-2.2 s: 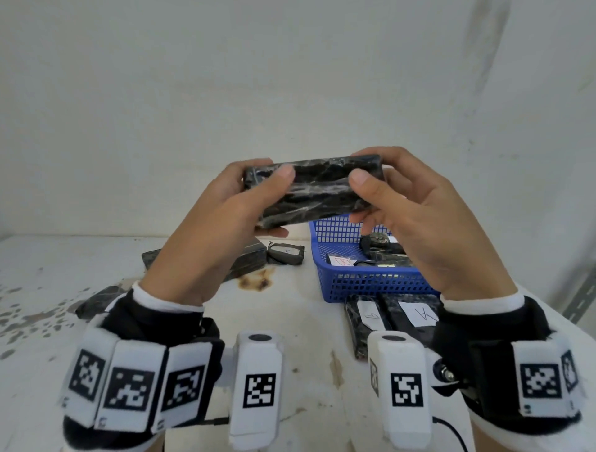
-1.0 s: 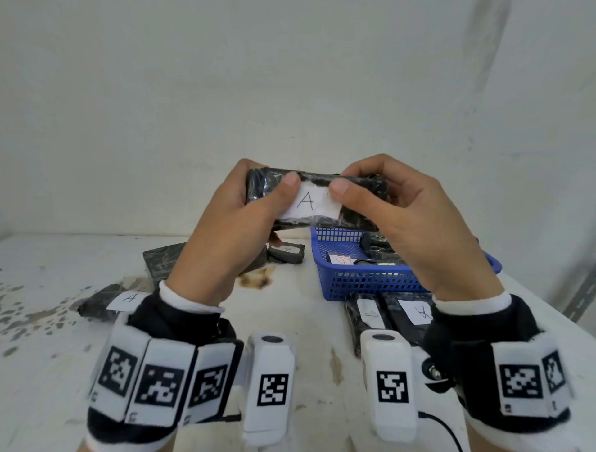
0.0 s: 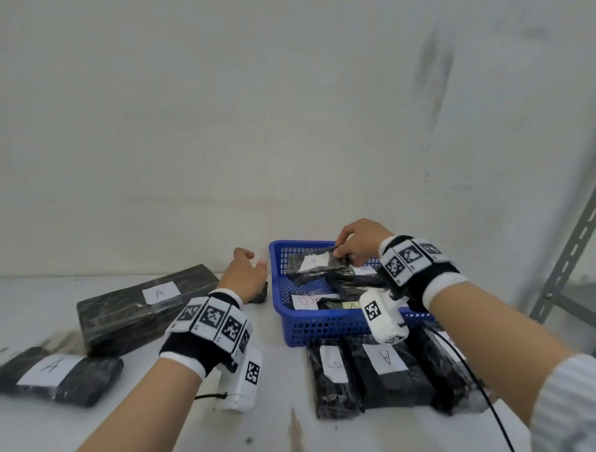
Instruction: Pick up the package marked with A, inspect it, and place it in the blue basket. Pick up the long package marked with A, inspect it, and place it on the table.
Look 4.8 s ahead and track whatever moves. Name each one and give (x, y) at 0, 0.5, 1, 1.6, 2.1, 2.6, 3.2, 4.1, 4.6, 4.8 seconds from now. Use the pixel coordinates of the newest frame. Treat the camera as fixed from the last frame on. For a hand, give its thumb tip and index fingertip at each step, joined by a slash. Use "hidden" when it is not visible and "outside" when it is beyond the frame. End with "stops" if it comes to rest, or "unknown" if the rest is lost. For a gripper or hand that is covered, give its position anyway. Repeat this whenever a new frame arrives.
small black wrapped package labeled A: (317, 264) (314, 281) (312, 286) (312, 291) stops
long rounded black package with white A band: (56, 376) (56, 376) (56, 376) (56, 376) (56, 376) (74, 371) (106, 298) (280, 251) (279, 250) (276, 248)
left hand: (263, 257)/(253, 253) (277, 266)/(273, 257) (278, 268)/(274, 260) (279, 267)/(272, 258) (166, 311)/(164, 313) (55, 362)/(32, 365) (70, 281)/(68, 281) (255, 264)/(232, 225) (275, 269)/(235, 215) (279, 261)/(228, 223)
right hand: (335, 252)/(337, 248) (334, 277)/(332, 271) (336, 285)/(331, 280) (333, 265)/(326, 262) (261, 270)/(258, 274) (216, 351)/(215, 342) (219, 328)/(221, 321) (320, 270)/(325, 207) (288, 269)/(319, 210) (281, 265)/(317, 211)

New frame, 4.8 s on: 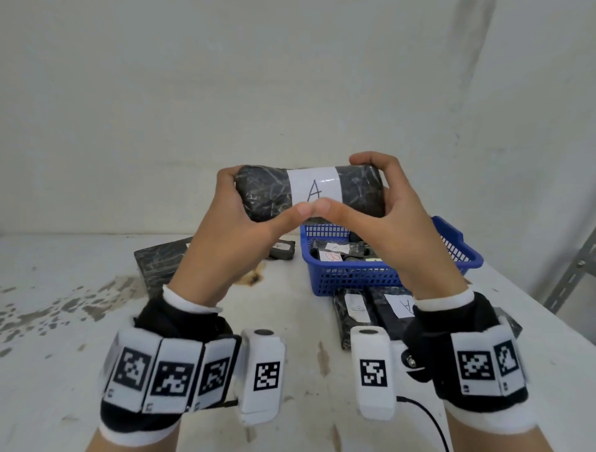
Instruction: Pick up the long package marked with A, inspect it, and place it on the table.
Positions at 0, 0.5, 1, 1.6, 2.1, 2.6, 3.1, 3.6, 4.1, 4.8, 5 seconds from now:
long rounded black package with white A band: (311, 192) (313, 200) (309, 226) (311, 237) (310, 244) (306, 249) (309, 258) (314, 260) (306, 251) (304, 260) (305, 258)
left hand: (317, 198)/(268, 170) (281, 203)/(272, 188) (274, 229)/(264, 203) (281, 244)/(262, 206) (290, 243)/(269, 226) (249, 224)/(268, 230) (285, 241)/(271, 237) (295, 248)/(277, 239) (255, 224)/(274, 232) (286, 251)/(273, 246) (302, 255)/(273, 245)
right hand: (318, 203)/(349, 158) (347, 203)/(356, 162) (359, 221)/(354, 186) (329, 244)/(351, 200) (326, 243)/(348, 214) (360, 229)/(346, 225) (332, 241)/(349, 231) (326, 247)/(350, 230) (351, 229)/(337, 228) (323, 249)/(333, 244) (315, 256)/(336, 241)

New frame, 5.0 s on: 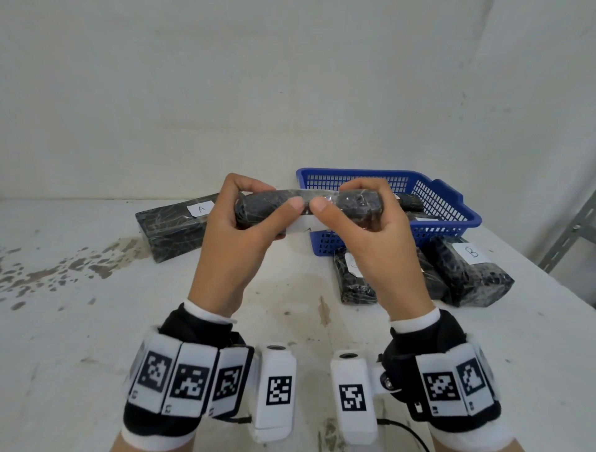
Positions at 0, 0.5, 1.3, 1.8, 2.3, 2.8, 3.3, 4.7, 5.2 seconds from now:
left hand: (306, 200)/(276, 192) (291, 186)/(271, 186) (251, 182)/(267, 185) (292, 202)/(269, 169) (301, 205)/(274, 194) (263, 180)/(270, 194) (292, 194)/(271, 197) (293, 201)/(264, 181) (297, 209)/(262, 172)
right hand: (319, 202)/(339, 191) (335, 189)/(343, 176) (355, 189)/(354, 165) (349, 191)/(354, 159) (320, 215)/(357, 161) (351, 188)/(353, 161) (333, 195)/(348, 190) (322, 209)/(357, 165) (321, 213)/(357, 160)

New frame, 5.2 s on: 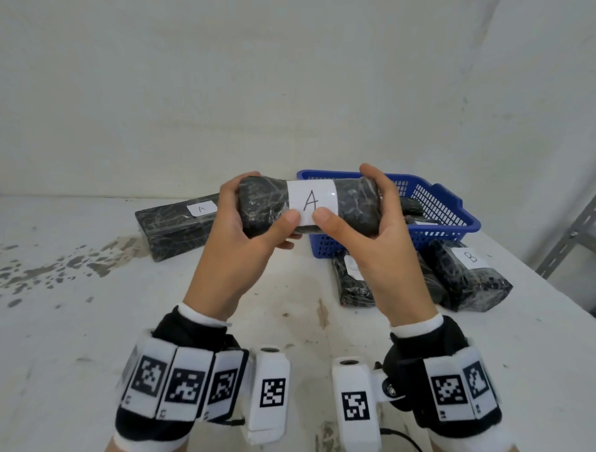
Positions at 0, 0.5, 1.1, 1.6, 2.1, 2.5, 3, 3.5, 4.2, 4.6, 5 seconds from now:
long rounded black package with white A band: (310, 205) (310, 203) (313, 219) (314, 215) (309, 208) (306, 214) (311, 209) (308, 204) (307, 219) (305, 212) (306, 211)
left hand: (298, 211)/(264, 173) (275, 194)/(279, 187) (278, 197)/(282, 198) (290, 204)/(281, 190) (268, 187)/(281, 185) (274, 193)/(279, 195) (296, 205)/(273, 182) (286, 204)/(259, 172) (274, 196)/(271, 197) (287, 198)/(272, 187) (279, 188)/(279, 197)
right hand: (322, 215)/(359, 163) (353, 195)/(359, 163) (352, 195)/(355, 187) (330, 206)/(357, 170) (354, 192)/(344, 182) (342, 199)/(341, 197) (328, 209)/(348, 182) (339, 198)/(367, 161) (350, 195)/(356, 191) (317, 220)/(353, 168) (337, 199)/(353, 169)

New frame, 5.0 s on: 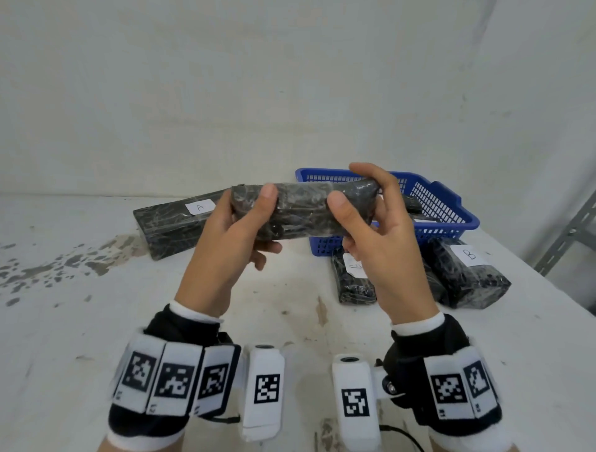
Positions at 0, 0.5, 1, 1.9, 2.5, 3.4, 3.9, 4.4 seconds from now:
left hand: (278, 185)/(278, 194) (288, 192)/(274, 189) (302, 215)/(263, 175) (273, 194)/(262, 175) (279, 181)/(272, 178) (307, 196)/(308, 173) (299, 204)/(303, 198) (301, 208)/(284, 174)
right hand: (336, 197)/(351, 166) (352, 192)/(345, 179) (329, 210)/(350, 167) (350, 196)/(352, 173) (328, 206)/(321, 190) (328, 207)/(319, 190) (310, 225)/(319, 192) (314, 225)/(326, 180)

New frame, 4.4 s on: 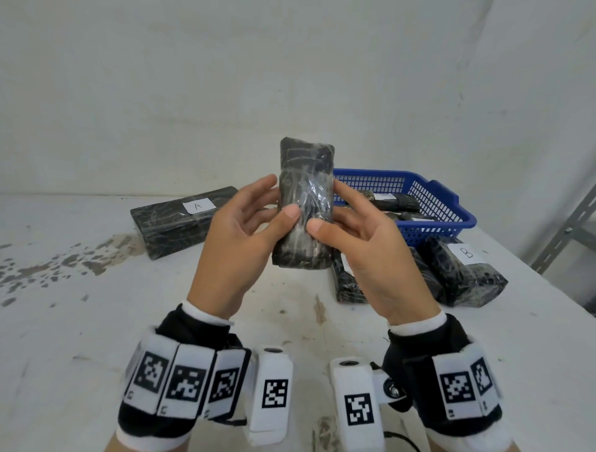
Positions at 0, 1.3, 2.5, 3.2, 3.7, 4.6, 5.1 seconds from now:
long rounded black package with white A band: (305, 203) (304, 216) (312, 200) (313, 224) (307, 229) (314, 222) (293, 191)
left hand: (298, 207)/(281, 173) (298, 196)/(291, 179) (297, 216)/(283, 183) (301, 209)/(298, 188) (292, 201)/(292, 185) (296, 192)/(317, 169) (255, 181)/(238, 155)
right hand: (311, 224)/(324, 179) (319, 207)/(324, 173) (314, 222)/(356, 149) (320, 210)/(323, 180) (319, 205)/(312, 182) (321, 201)/(316, 202) (322, 203)/(336, 170)

